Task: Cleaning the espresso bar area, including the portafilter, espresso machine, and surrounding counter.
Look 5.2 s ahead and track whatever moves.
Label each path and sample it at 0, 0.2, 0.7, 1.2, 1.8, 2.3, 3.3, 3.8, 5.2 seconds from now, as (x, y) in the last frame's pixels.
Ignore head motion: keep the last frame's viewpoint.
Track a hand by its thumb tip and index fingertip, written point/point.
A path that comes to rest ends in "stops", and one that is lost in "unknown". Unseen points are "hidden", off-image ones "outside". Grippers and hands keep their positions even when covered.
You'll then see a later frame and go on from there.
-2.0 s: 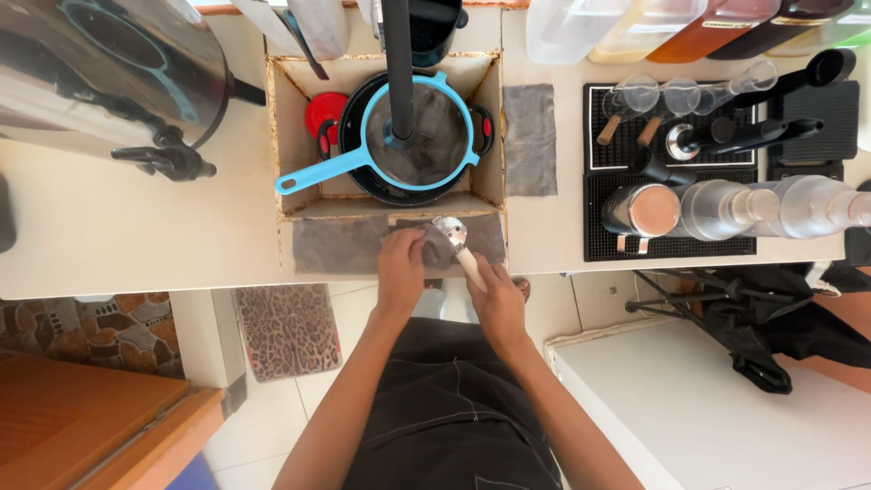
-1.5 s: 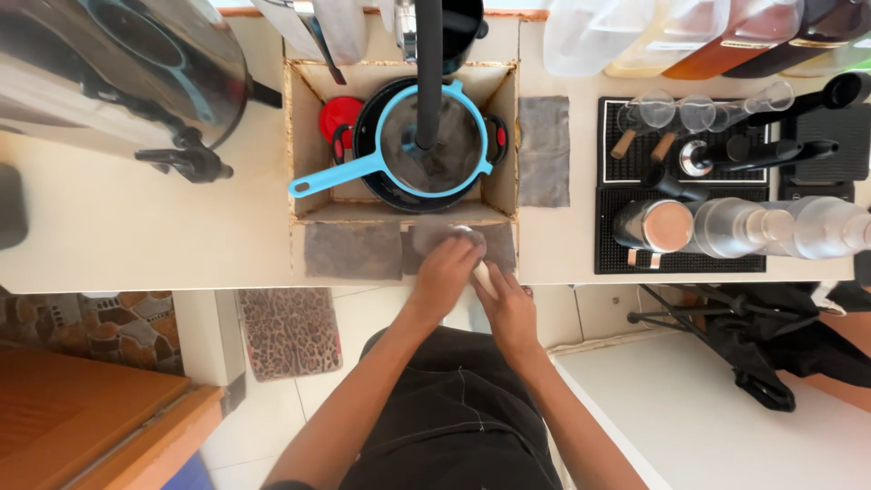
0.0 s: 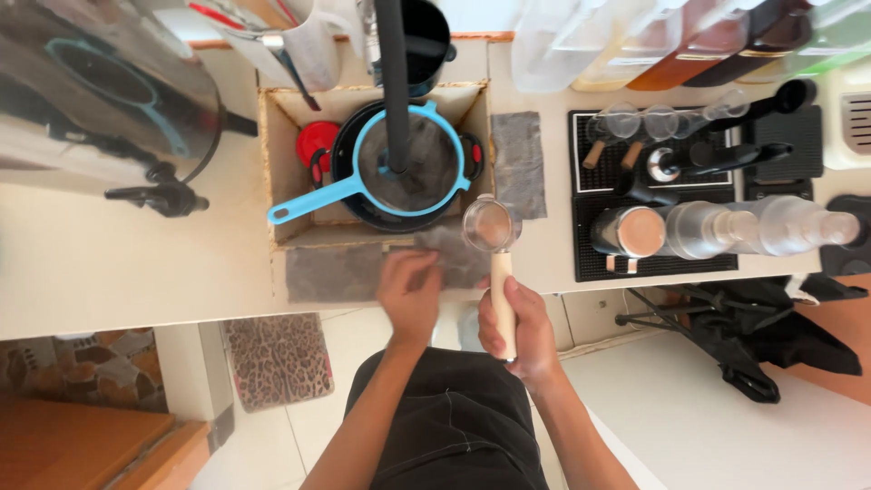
portafilter with cream handle: (499, 265) (502, 272) (512, 278) (547, 259) (536, 284) (544, 284) (544, 311) (544, 329) (557, 327)
gray cloth: (446, 249) (468, 228) (460, 228) (468, 245) (503, 246) (512, 233) (454, 280) (538, 264) (455, 368)
left hand: (442, 266)/(441, 257) (451, 243)/(450, 224) (493, 271)/(497, 234) (476, 268)/(465, 239) (495, 282)/(509, 254) (516, 250)/(513, 229) (495, 242)/(506, 237) (548, 250)/(549, 225) (449, 391)/(457, 370)
right hand: (513, 278)/(485, 287) (521, 284)/(488, 299) (517, 287)/(495, 309) (562, 274)/(525, 288) (551, 298)/(519, 304) (561, 295)/(529, 318) (561, 327)/(525, 347) (561, 335)/(526, 356) (574, 336)/(540, 358)

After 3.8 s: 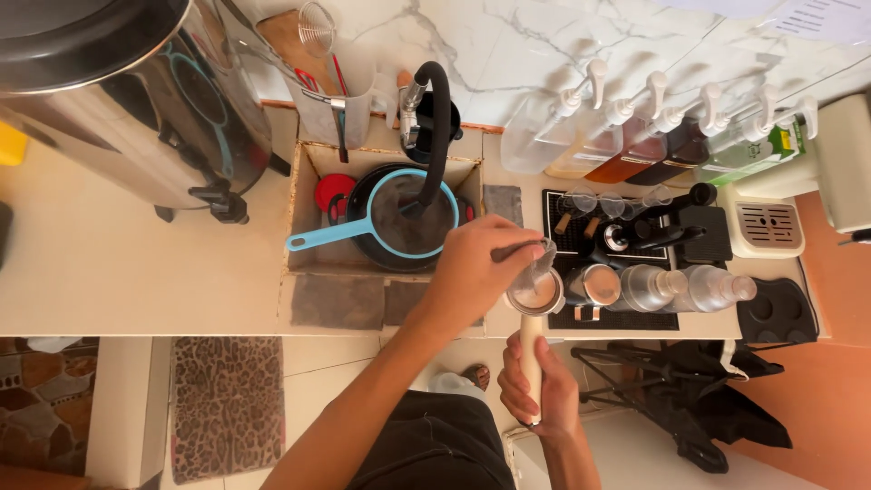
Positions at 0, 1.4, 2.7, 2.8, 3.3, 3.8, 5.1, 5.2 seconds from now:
portafilter with cream handle: (532, 329) (544, 330) (538, 331) (542, 329) (545, 283) (544, 294) (524, 272) (525, 275)
gray cloth: (531, 264) (471, 341) (539, 363) (540, 350) (541, 263) (523, 258) (424, 316) (437, 327)
left hand: (538, 253)/(538, 237) (467, 359)/(472, 344) (552, 393)/(546, 366) (546, 379)/(540, 350) (534, 312)/(546, 271) (513, 291)/(517, 278) (422, 328)/(421, 304) (438, 329)/(432, 310)
right hand: (545, 335)/(518, 354) (554, 339)/(528, 358) (540, 353)/(510, 357) (549, 347)/(515, 355) (530, 320)/(503, 327) (550, 306)/(527, 315) (503, 323)/(516, 301) (497, 349)/(503, 329)

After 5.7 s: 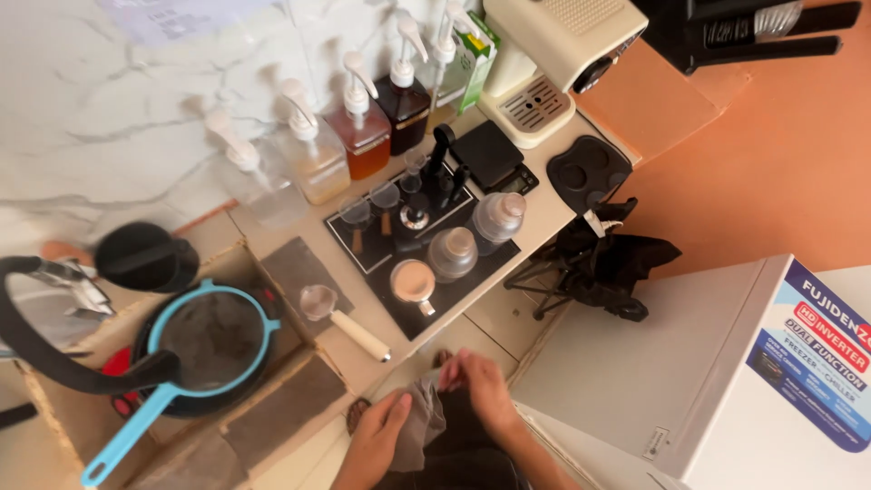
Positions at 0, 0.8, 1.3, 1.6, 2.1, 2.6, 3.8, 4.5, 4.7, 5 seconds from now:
gray cloth: (419, 415) (414, 361) (433, 336) (543, 258) (671, 178) (599, 37) (578, 42) stops
gray cloth: (191, 465) (191, 465) (191, 465) (191, 465) (191, 465) (191, 465) (191, 465) outside outside outside
left hand: (406, 401)/(414, 407) (435, 398)/(409, 360) (410, 352)/(413, 333) (495, 275)/(491, 244) (615, 185)/(610, 161) (570, 62)/(564, 37) (596, 287)/(597, 276) (186, 486)/outside outside outside
right hand: (463, 354)/(452, 379) (437, 331)/(427, 332) (457, 323)/(442, 306) (610, 258)/(612, 249) (691, 166)/(693, 152) (612, 27)/(612, 17) (606, 108)/(598, 104) (429, 262)/(423, 245) (404, 301)/(393, 286) (432, 303)/(419, 286)

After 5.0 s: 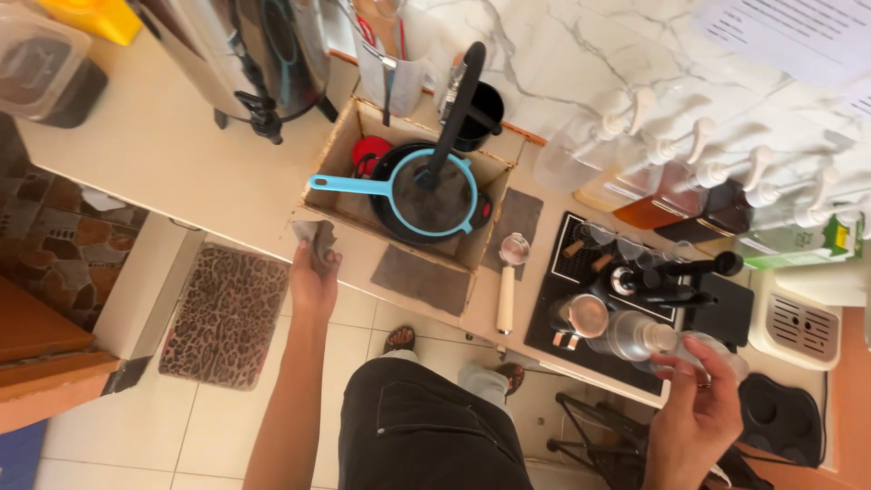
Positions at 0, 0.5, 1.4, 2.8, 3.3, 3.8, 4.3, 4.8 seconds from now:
gray cloth: (316, 241) (515, 341) (312, 250) hidden hidden hidden hidden hidden
dark gray-brown cloth: (421, 279) (421, 279) (423, 276) (780, 448) (774, 445) (764, 457) (734, 481) outside
left hand: (303, 244)/(314, 234) (496, 323)/(506, 316) (433, 298)/(414, 266) (756, 436)/(753, 425) (755, 447)/(751, 435) (747, 458)/(740, 446) (718, 478)/(712, 465) outside/(721, 487)
right hand: (684, 362)/(690, 341) (618, 371)/(618, 349) (590, 385)/(589, 361) (846, 416)/(836, 408) outside outside outside outside

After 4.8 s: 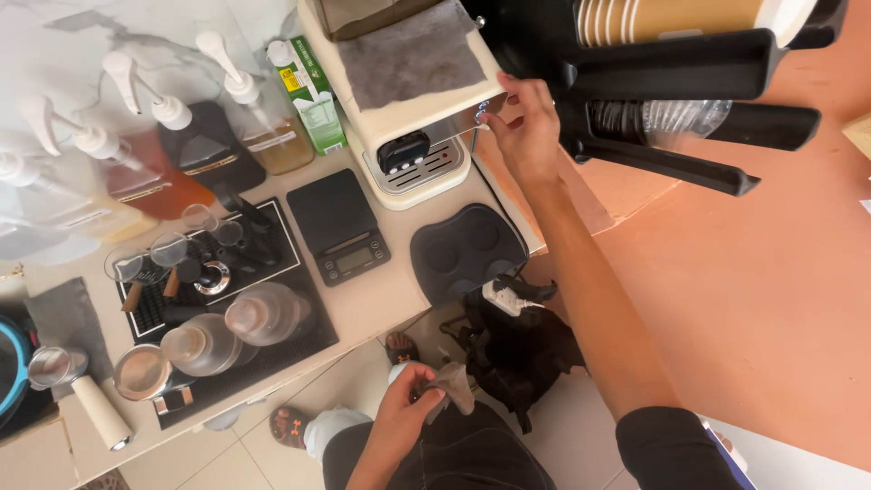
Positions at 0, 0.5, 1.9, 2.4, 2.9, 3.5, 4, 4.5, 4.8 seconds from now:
dark gray-brown cloth: (450, 388) (461, 401) (435, 374) (434, 341) (433, 250) (427, 172) hidden hidden hidden
left hand: (441, 391)/(434, 383) (452, 405)/(447, 393) (434, 383)/(427, 367) (411, 327)/(409, 321) (368, 156)/(371, 146) (265, 161)/(267, 161) (269, 209)/(274, 207) (241, 216)/(242, 211) (238, 223)/(239, 216)
right hand: (480, 120)/(501, 74) (480, 112)/(499, 70) (450, 389)/(434, 369) (440, 351)/(428, 316) (455, 251)/(442, 243) (440, 164)/(434, 154) (409, 164)/(406, 153) (435, 152)/(420, 142) (420, 163)/(413, 154)

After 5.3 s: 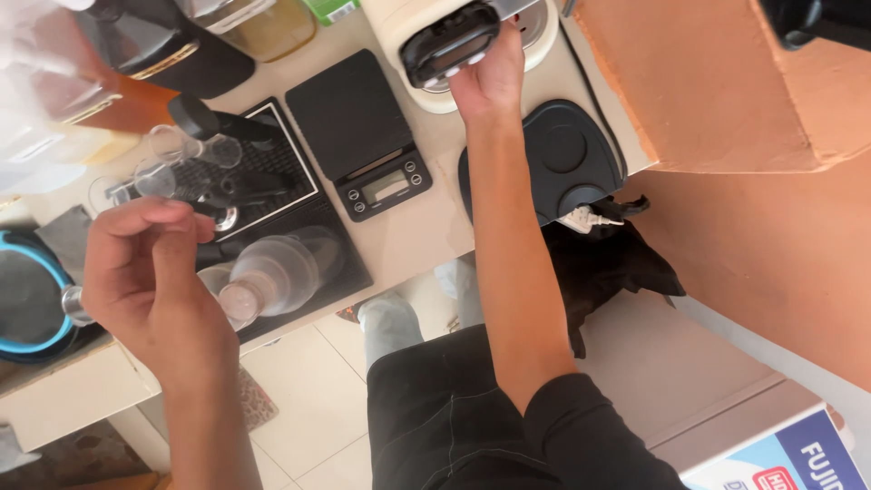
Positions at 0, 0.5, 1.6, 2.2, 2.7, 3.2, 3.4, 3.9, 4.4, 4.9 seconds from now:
dark gray-brown cloth: hidden hidden (501, 115) hidden hidden hidden hidden (466, 84) (327, 315) (20, 369)
left hand: (178, 217)/(178, 217) (175, 221)/(167, 218) (269, 306)/(266, 306) (241, 311)/(242, 306) (204, 342)/(204, 349) (174, 363)/(171, 369) (167, 361)/(163, 367) (117, 444)/(99, 443) outside outside
right hand: (497, 3)/outside (466, 6)/(451, 4) (524, 131)/(514, 98) (485, 2)/outside (488, 20)/(474, 21) (464, 8)/outside outside (486, 90)/(479, 53) (330, 311)/(311, 268) (14, 375)/(14, 347)

